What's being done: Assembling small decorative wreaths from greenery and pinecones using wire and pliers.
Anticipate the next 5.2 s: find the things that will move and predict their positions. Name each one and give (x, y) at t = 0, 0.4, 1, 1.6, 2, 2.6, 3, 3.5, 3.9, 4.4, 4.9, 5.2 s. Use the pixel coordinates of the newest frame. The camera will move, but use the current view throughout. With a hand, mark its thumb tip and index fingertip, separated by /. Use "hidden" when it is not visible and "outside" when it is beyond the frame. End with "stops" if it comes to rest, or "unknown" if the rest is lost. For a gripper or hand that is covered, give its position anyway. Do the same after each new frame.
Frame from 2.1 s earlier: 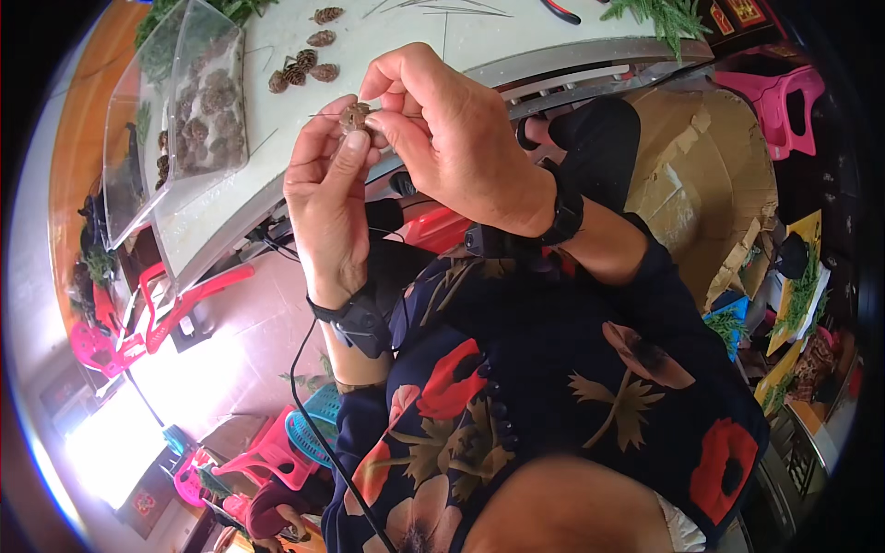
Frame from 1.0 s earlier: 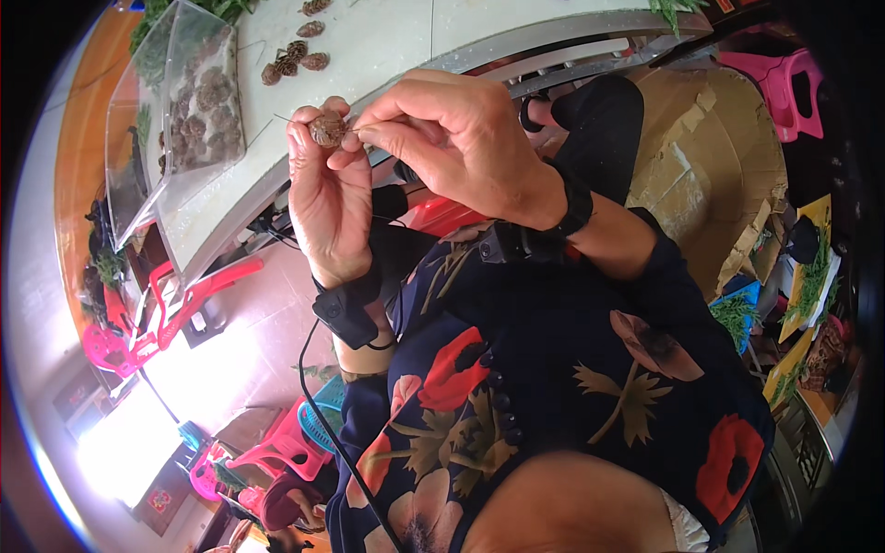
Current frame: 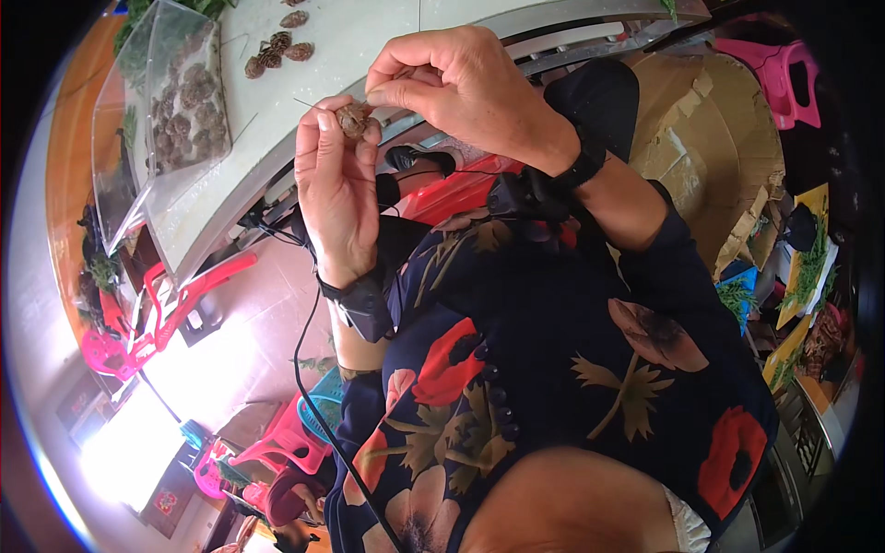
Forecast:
small brown pinecone with wire: (353, 123) (363, 126) (361, 113) (346, 117) (338, 117) (335, 119) (345, 105) (357, 88) (361, 95) (352, 78) (388, 81) (378, 58)
left hand: (314, 116)/(338, 100) (323, 99)/(375, 90) (350, 100)/(369, 103) (325, 100)/(354, 87) (324, 98)/(350, 101) (328, 97)/(347, 117) (337, 88)/(344, 115) (352, 68)/(371, 78) (362, 77)/(375, 91) (367, 69)/(362, 66) (385, 71)/(399, 77) (390, 51)/(388, 58)
right hand: (380, 92)/(379, 86) (387, 81)/(384, 78) (325, 94)/(326, 95) (334, 86)/(328, 95) (346, 82)/(330, 78) (360, 92)/(333, 86) (376, 82)/(354, 73) (392, 53)/(374, 51) (383, 66)/(364, 54) (425, 54)/(402, 37) (405, 36)/(403, 28) (404, 35)/(394, 44)

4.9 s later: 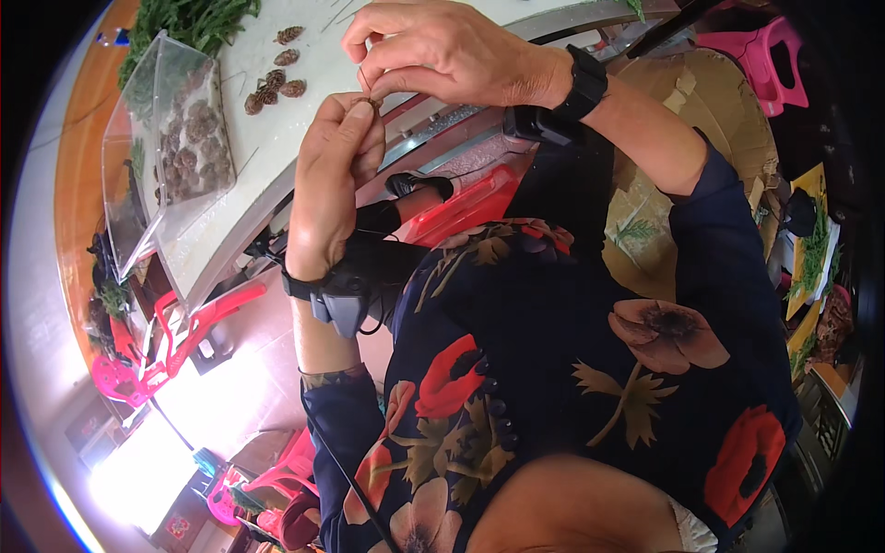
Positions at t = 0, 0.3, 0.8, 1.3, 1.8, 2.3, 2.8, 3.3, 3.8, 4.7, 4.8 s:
small brown pinecone with wire: (372, 113) (362, 92) (395, 84) (450, 30) (445, 38) (443, 44) (445, 37) (443, 34) (439, 36) (441, 31) (448, 23)
left hand: (368, 104)/(382, 108) (373, 85)/(372, 91) (416, 80)/(385, 71) (258, 51)/(254, 63) outside outside outside unknown
right hand: (383, 70)/(381, 63) (383, 69)/(376, 77) (399, 53)/(390, 60) (450, 7)/(451, 17) (444, 23)/(446, 28) (446, 36)/(449, 36) (447, 26)/(449, 26) (444, 19)/(442, 22) (436, 20)/(433, 22) (442, 13)/(442, 19) (448, 6)/(449, 13)

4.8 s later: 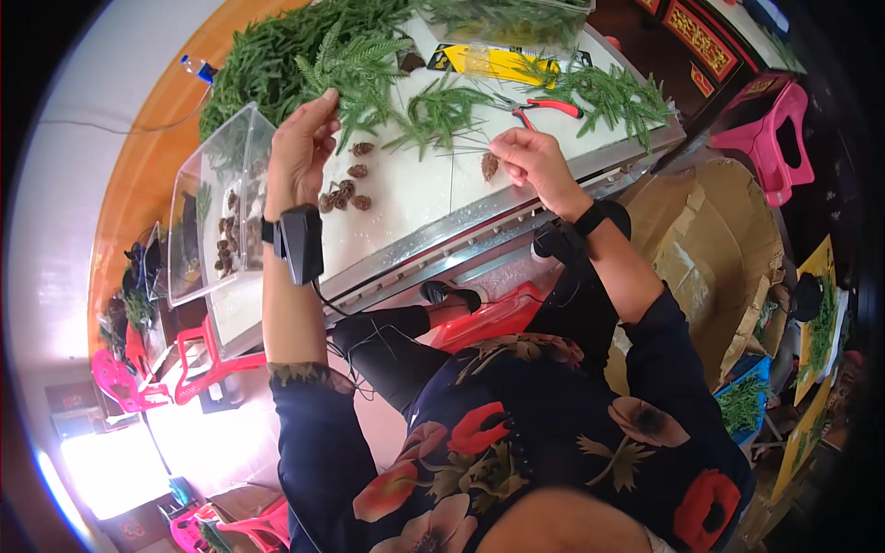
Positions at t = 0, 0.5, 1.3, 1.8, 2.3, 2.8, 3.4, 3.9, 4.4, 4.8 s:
small brown pinecone with wire: (489, 166) (411, 197) (441, 203) (447, 212) (452, 218) (447, 229) (443, 241) (415, 234) hidden hidden
branched green fir sprig: (348, 69) (375, 162) (375, 186) (387, 205) (391, 205) (386, 208) (395, 206) (405, 212) (408, 220) (409, 224)
left hand: (330, 94)/(331, 103) (352, 165)/(344, 165) (368, 208)/(365, 195) (384, 230)/(371, 200) (378, 232)/(370, 209) (360, 230)/(369, 217) (370, 225)/(383, 215) (367, 223)/(386, 213) (385, 227)/(396, 216) (386, 233)/(397, 219)
right hand: (491, 151)/(491, 157) (410, 171)/(408, 181) (446, 164)/(428, 178) (447, 187)/(440, 190) (453, 195)/(449, 202) (430, 255)/(433, 251) (439, 226)/(441, 220) (434, 217)/(440, 212) (425, 229)/(429, 219) (434, 239)/(429, 228)

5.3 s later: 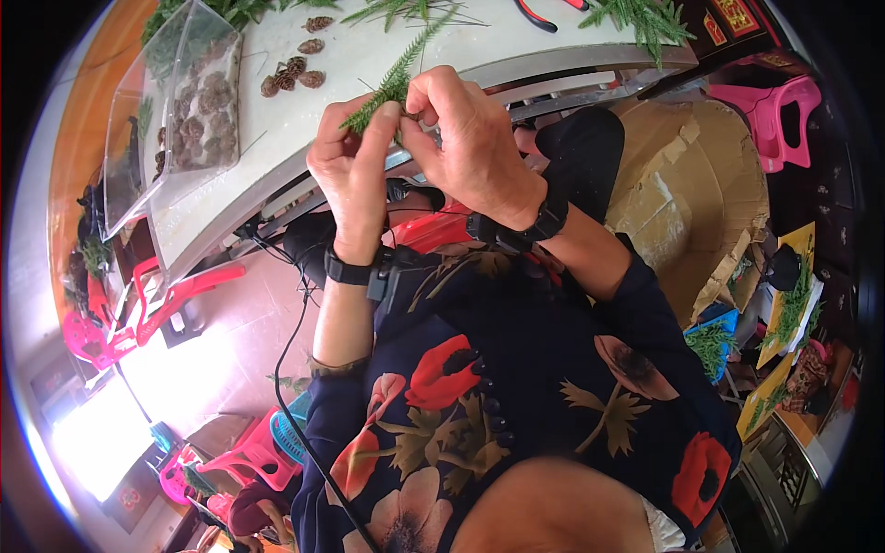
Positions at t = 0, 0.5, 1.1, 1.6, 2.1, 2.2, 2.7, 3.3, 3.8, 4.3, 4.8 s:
small brown pinecone with wire: hidden (389, 120) (389, 118) (376, 140) (370, 173) (372, 168) (366, 154) (338, 200) (320, 207) (303, 215) (313, 192)
branched green fir sprig: (387, 91) (368, 89) (371, 85) (373, 109) (388, 150) (388, 141) (384, 124) (368, 180) (366, 167) (330, 199) (335, 165)
left hand: (385, 111)/(381, 99) (370, 108)/(363, 106) (371, 107)/(368, 104) (361, 118)/(365, 112) (373, 137)/(378, 136) (379, 134)/(382, 141) (364, 116)/(369, 117) (343, 164)/(360, 158) (335, 162)/(348, 157) (306, 177)/(313, 177) (310, 159)/(320, 153)
right hand: (406, 121)/(417, 103) (402, 98)/(393, 75) (388, 94)/(378, 91) (372, 86)/(372, 85) (375, 123)/(379, 106) (375, 126)/(384, 106) (371, 109)/(360, 84) (370, 145)/(347, 144) (365, 150)/(354, 139) (321, 161)/(291, 166) (314, 127)/(306, 114)

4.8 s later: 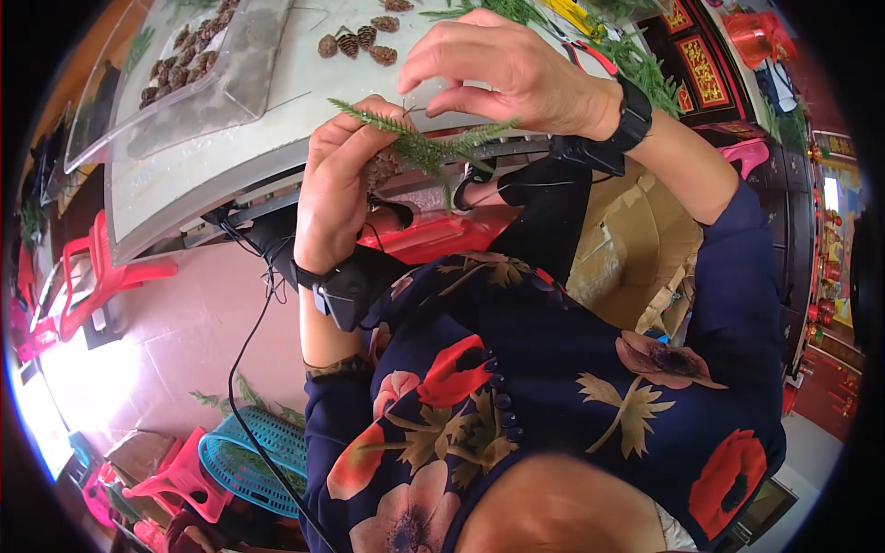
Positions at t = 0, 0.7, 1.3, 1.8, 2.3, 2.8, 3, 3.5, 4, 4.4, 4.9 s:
small brown pinecone with wire: (380, 169) (399, 171) (411, 160) (420, 150) (417, 146) hidden hidden hidden (450, 123) (451, 126) (437, 124)
branched green fir sprig: (419, 147) (432, 142) (457, 149) (439, 125) (443, 121) (449, 114) (445, 117) (439, 116) (463, 106) (466, 109) (457, 104)
red and black needle-nose pliers: (581, 50) (581, 50) (581, 50) (576, 48) (566, 50) (529, 82) (513, 98) (508, 101) (513, 90) (523, 96) (511, 93)
left hand: (389, 131)/(405, 128) (405, 134)/(415, 128) (425, 136)/(430, 138) (408, 117)/(416, 118) (414, 101)/(413, 96) (444, 105)/(435, 96) (443, 104)/(435, 95) (437, 107)/(428, 99) (451, 83)/(444, 77) (459, 86)/(450, 75) (447, 88)/(438, 77)
right hand: (428, 97)/(424, 81) (444, 106)/(452, 99) (450, 120)/(453, 98) (566, 63)/(582, 42) (571, 70)/(578, 46) (539, 115)/(526, 85) (527, 138)/(511, 105) (517, 145)/(508, 130) (512, 129)/(510, 121) (521, 134)/(526, 125) (511, 124)/(512, 117)

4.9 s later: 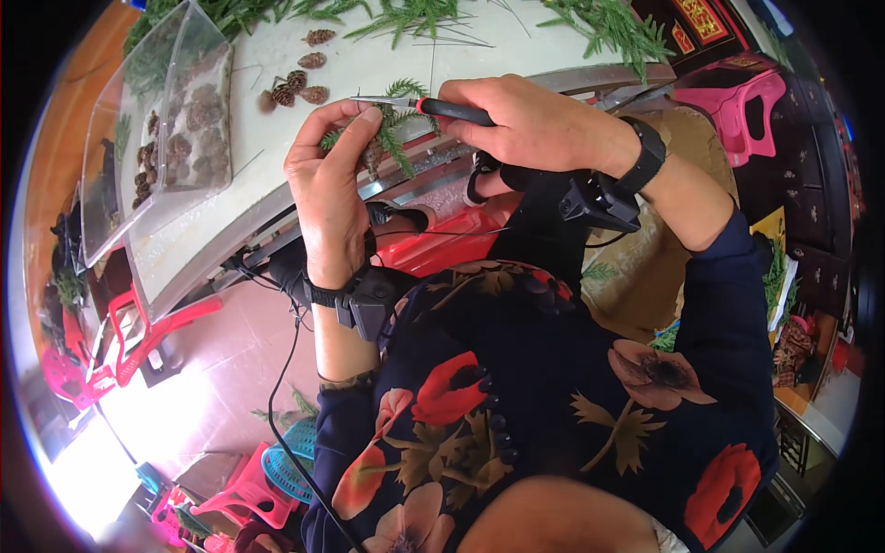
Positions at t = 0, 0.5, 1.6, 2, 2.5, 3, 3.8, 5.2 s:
small brown pinecone with wire: (373, 153) (378, 152) (390, 166) (388, 175) hidden hidden hidden hidden
branched green fir sprig: (387, 127) (399, 130) (408, 133) (410, 144) (407, 139) (402, 129) hidden hidden
red and black needle-nose pliers: (420, 105) (414, 93) (440, 114) (438, 122) (427, 121) (443, 117) hidden (572, 29)
left hand: (370, 115)/(362, 106) (374, 117)/(374, 114) (391, 128)/(381, 119) (388, 138)/(382, 130) (383, 133)/(375, 129) (401, 146)/(389, 125) (335, 121)/(330, 126) (342, 112)/(338, 123)
right hand: (451, 128)/(456, 119) (460, 76)/(468, 56) (498, 145)/(463, 127) (477, 151)/(470, 128) (468, 151)/(466, 130) (473, 144)/(481, 126) unknown

